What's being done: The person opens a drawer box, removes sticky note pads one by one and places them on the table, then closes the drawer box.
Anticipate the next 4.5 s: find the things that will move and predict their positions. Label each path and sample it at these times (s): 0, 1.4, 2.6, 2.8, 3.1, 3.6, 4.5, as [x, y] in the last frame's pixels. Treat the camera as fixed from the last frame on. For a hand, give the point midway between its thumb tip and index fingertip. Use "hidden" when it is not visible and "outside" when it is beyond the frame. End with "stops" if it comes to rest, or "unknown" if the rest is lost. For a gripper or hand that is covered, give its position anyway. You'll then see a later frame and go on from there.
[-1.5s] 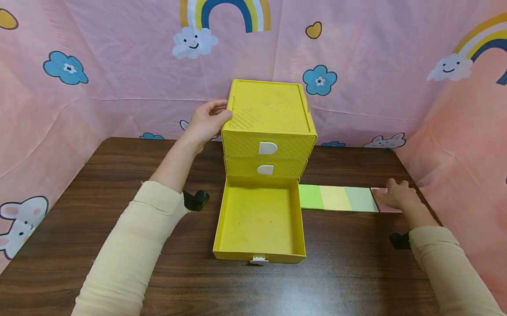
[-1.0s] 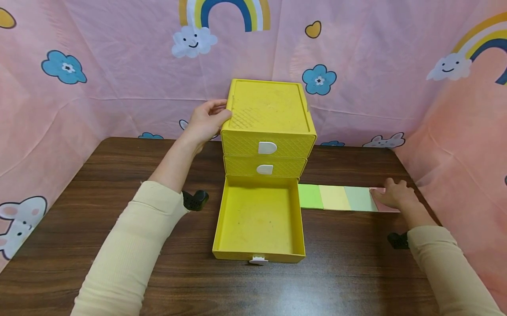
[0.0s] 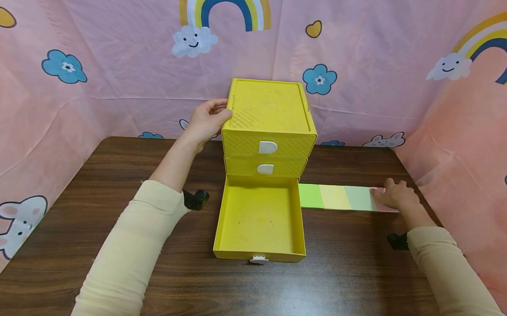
right hand: [372, 187] [373, 184] [352, 181] [346, 181] [338, 184] [325, 183] [298, 202]

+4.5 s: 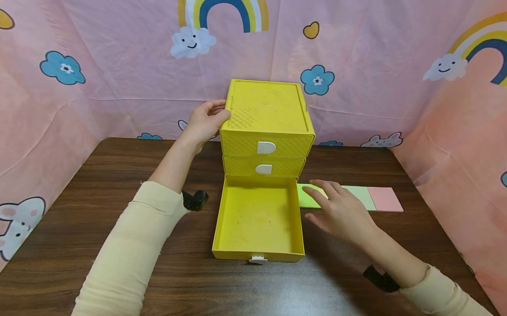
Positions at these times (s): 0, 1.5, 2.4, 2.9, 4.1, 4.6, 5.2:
right hand: [297, 202] [252, 261] [244, 277] [244, 261] [244, 257] [246, 254] [248, 249]

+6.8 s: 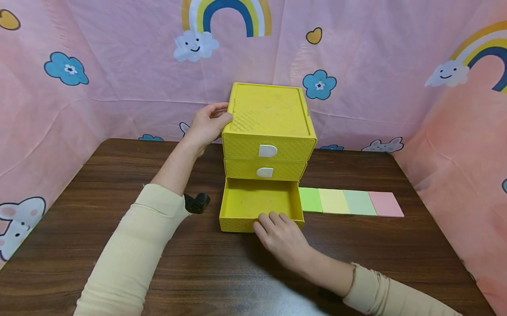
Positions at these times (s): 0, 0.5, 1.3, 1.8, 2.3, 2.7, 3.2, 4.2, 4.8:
yellow plastic drawer with white handle: [262, 203] [262, 199] [263, 196] [262, 196] [263, 195] [263, 193] [261, 190] [261, 187] [260, 185]
right hand: [257, 225] [256, 216] [260, 213] [259, 214] [259, 207] [258, 202] [257, 198] [257, 191] [258, 187]

